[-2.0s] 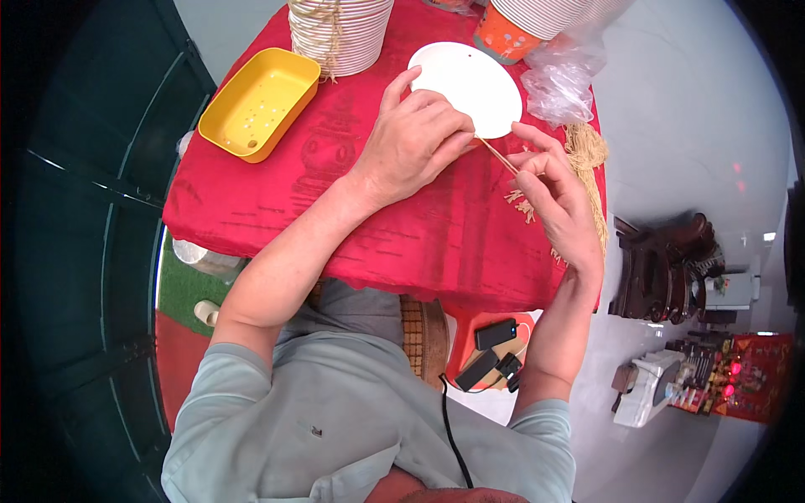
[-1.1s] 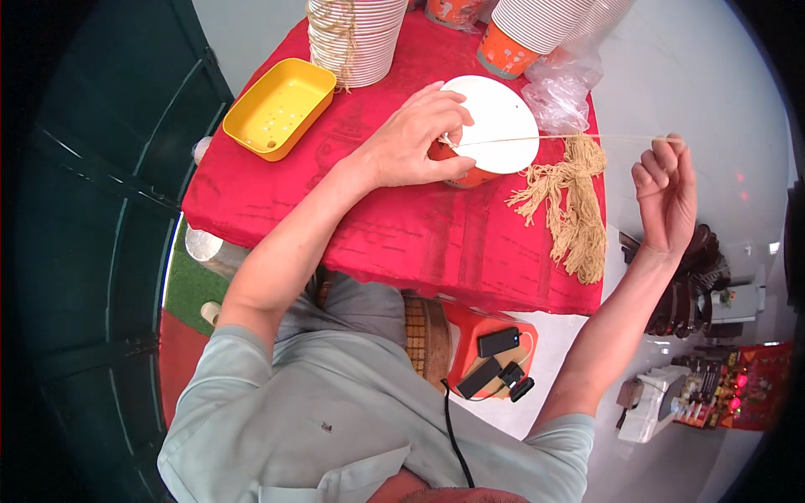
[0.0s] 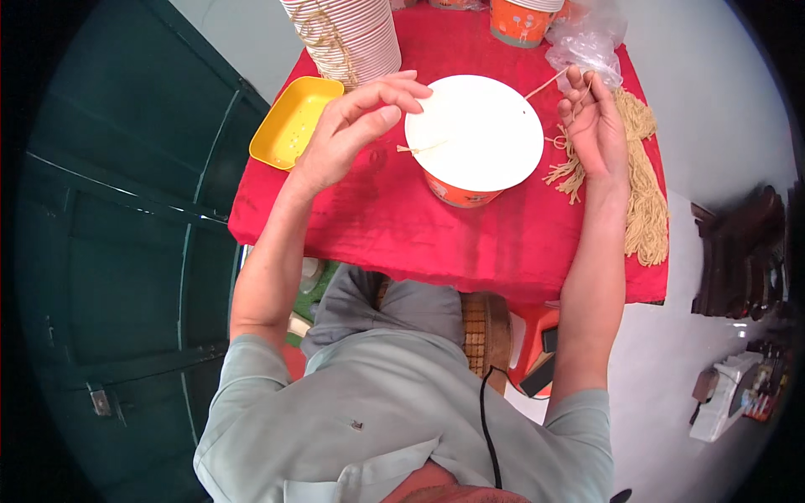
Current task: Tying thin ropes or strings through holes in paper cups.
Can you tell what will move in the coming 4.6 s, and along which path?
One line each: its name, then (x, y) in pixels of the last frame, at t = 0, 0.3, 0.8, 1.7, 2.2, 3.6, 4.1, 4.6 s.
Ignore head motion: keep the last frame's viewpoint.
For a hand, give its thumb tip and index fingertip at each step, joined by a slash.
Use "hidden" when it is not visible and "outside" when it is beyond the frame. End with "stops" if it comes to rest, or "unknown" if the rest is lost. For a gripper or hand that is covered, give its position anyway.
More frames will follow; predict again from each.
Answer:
orange paper cup with white interior: (473, 138) (477, 139) (481, 140) (480, 152) (479, 140) (485, 147) (485, 147) (487, 87)
thin tan string: (526, 97) (512, 108) (530, 101) (533, 95) (480, 98) (502, 130) (520, 71) (535, 88)
left hand: (397, 113)/(417, 117) (393, 155)/(415, 126) (413, 133)/(429, 127) (510, 97)/(511, 112) (469, 88)/(476, 99) (550, 86)/(546, 92) (516, 57)/(495, 49) (527, 131)/(517, 116)
right hand: (598, 81)/(587, 74) (602, 82)/(590, 74) (605, 81)/(587, 69) (559, 95)/(552, 100) (536, 130)/(525, 118) (543, 101)/(535, 97) (540, 95)/(533, 99) (561, 87)/(547, 84)

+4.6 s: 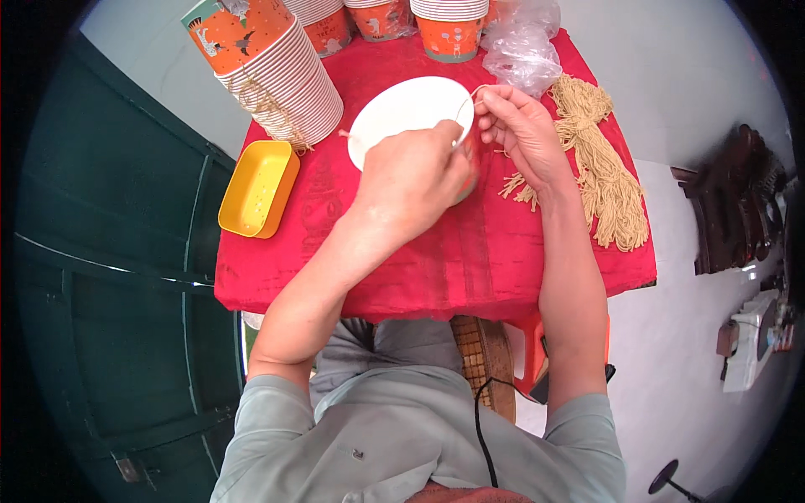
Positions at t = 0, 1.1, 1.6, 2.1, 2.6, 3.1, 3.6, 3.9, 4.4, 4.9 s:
orange paper cup with white interior: (410, 119) (438, 168) (431, 170) (427, 170) (417, 175) (411, 182) (408, 182) (405, 182) (353, 201) (351, 200)
thin tan string: (463, 104) (456, 113) (452, 122) (444, 126) (441, 133) (434, 147) (429, 149) (424, 147) (394, 137) (394, 150)
left hand: (461, 152)/(449, 139) (420, 173)/(437, 142) (428, 177)/(433, 125) (430, 180)/(435, 125) (410, 152)/(436, 131) (420, 157)/(438, 154) (420, 160)/(437, 160) (409, 161)/(421, 159) (385, 143)/(377, 145) (389, 151)/(380, 154)
right hand: (488, 95)/(475, 97) (459, 134)/(463, 122) (465, 133)/(462, 121) (456, 142)/(457, 130) (449, 152)/(449, 137) (442, 164)/(437, 146) (439, 167)/(431, 148) (434, 162)/(430, 150) (409, 151)/(408, 143) (399, 164)/(400, 147)

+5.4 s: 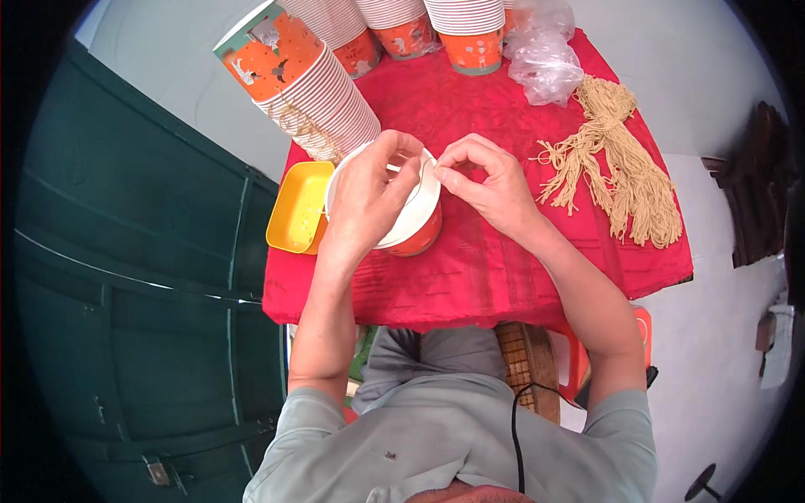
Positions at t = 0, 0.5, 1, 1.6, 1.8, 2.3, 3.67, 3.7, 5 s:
thin tan string: (425, 165) (432, 167) (446, 165) (444, 163) (441, 157) (443, 160) (436, 163) (436, 163) (430, 171)
left hand: (427, 165)/(419, 160) (432, 170)/(429, 167) (434, 165)/(434, 176) (435, 154)/(441, 167) (441, 163)/(442, 178) (434, 156)/(442, 167) (431, 162)/(426, 160) stops
right hand: (442, 175)/(445, 168) (444, 166)/(446, 164) (452, 156)/(448, 154) (451, 159)/(445, 154) (452, 160)/(444, 153) (455, 153)/(449, 152) (448, 162)/(447, 162) (447, 162)/(446, 162) (441, 172)/(435, 173)

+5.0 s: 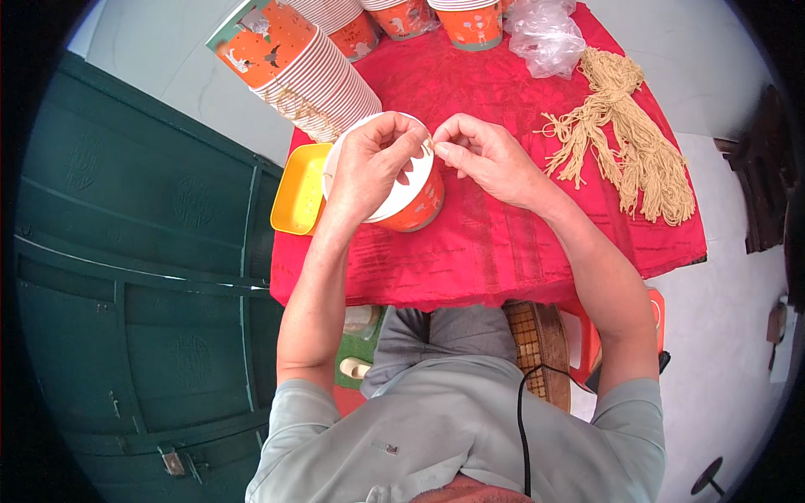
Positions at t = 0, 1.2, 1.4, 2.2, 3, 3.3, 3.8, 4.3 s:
left hand: (418, 129)/(422, 138) (419, 129)/(425, 146) (416, 146)/(421, 152) (392, 129)/(401, 143) (395, 127)/(407, 136) (422, 147)/(420, 159) (420, 153)/(420, 164) (418, 148)/(421, 157)
right hand: (439, 147)/(433, 148) (436, 147)/(435, 149) (437, 146)/(437, 149) (436, 148)/(437, 152) (457, 116)/(442, 146) (436, 149)/(434, 168) (442, 142)/(438, 152) (449, 145)/(445, 154)

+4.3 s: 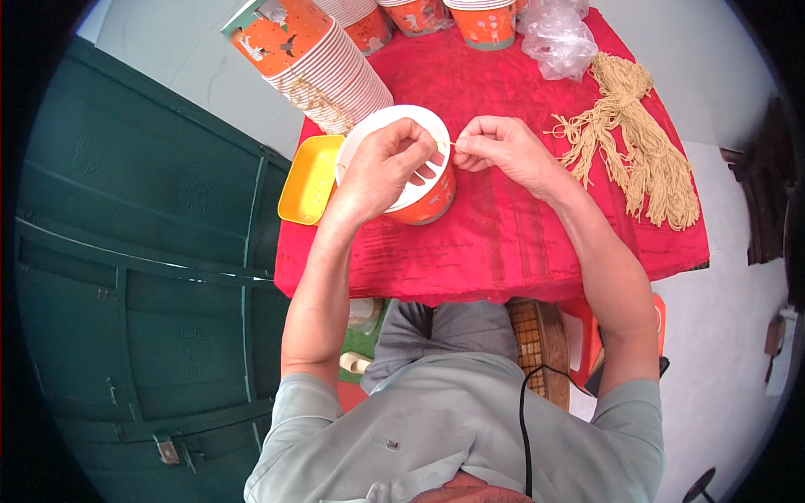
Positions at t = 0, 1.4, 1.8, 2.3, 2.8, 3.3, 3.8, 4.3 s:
orange paper cup with white interior: (407, 181) (433, 90) (425, 97) (406, 101) (413, 99) (417, 98) stops
thin tan string: (447, 143) (398, 94) (461, 128) (455, 137) (462, 133) (464, 131) (464, 129) (412, 89)
left hand: (431, 143)/(433, 152) (452, 117)/(448, 115) (453, 124)/(447, 118) (446, 142)/(446, 142) (453, 142)/(458, 135) (460, 142)/(461, 134) (458, 138)/(456, 138) (458, 139)/(452, 134)
right hand: (461, 141)/(457, 150) (466, 130)/(471, 125) (476, 137)/(478, 133) (470, 146)/(466, 139) (474, 142)/(467, 134) (474, 137)/(469, 120) (474, 135)/(471, 126) (469, 140)/(456, 120)

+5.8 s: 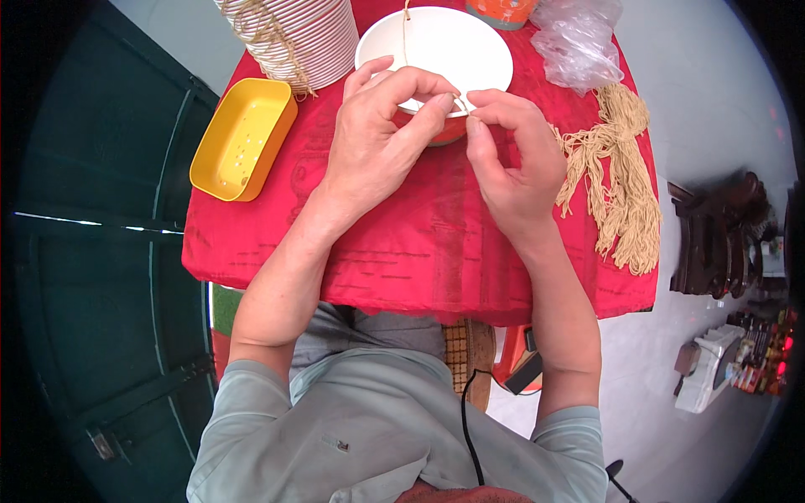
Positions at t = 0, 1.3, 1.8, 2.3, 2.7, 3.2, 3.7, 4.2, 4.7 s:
orange paper cup with white interior: (435, 70) (437, 71) (446, 70) (451, 71) (450, 73) (454, 73) (458, 73) stops
left hand: (446, 105)/(447, 101) (455, 117)/(460, 119) (462, 128)/(460, 122) (453, 118)/(455, 115) (455, 116)/(445, 115) (460, 122)/(449, 121) (456, 118)/(454, 111) (452, 113)/(458, 105) (457, 121)/(458, 120)
right hand: (473, 122)/(482, 115) (472, 132)/(477, 123) (488, 115)/(490, 103) (477, 122)/(484, 112) (476, 121)/(484, 114) (477, 129)/(491, 122) (482, 122)/(496, 117) (480, 124)/(495, 119) (489, 116)/(502, 108)

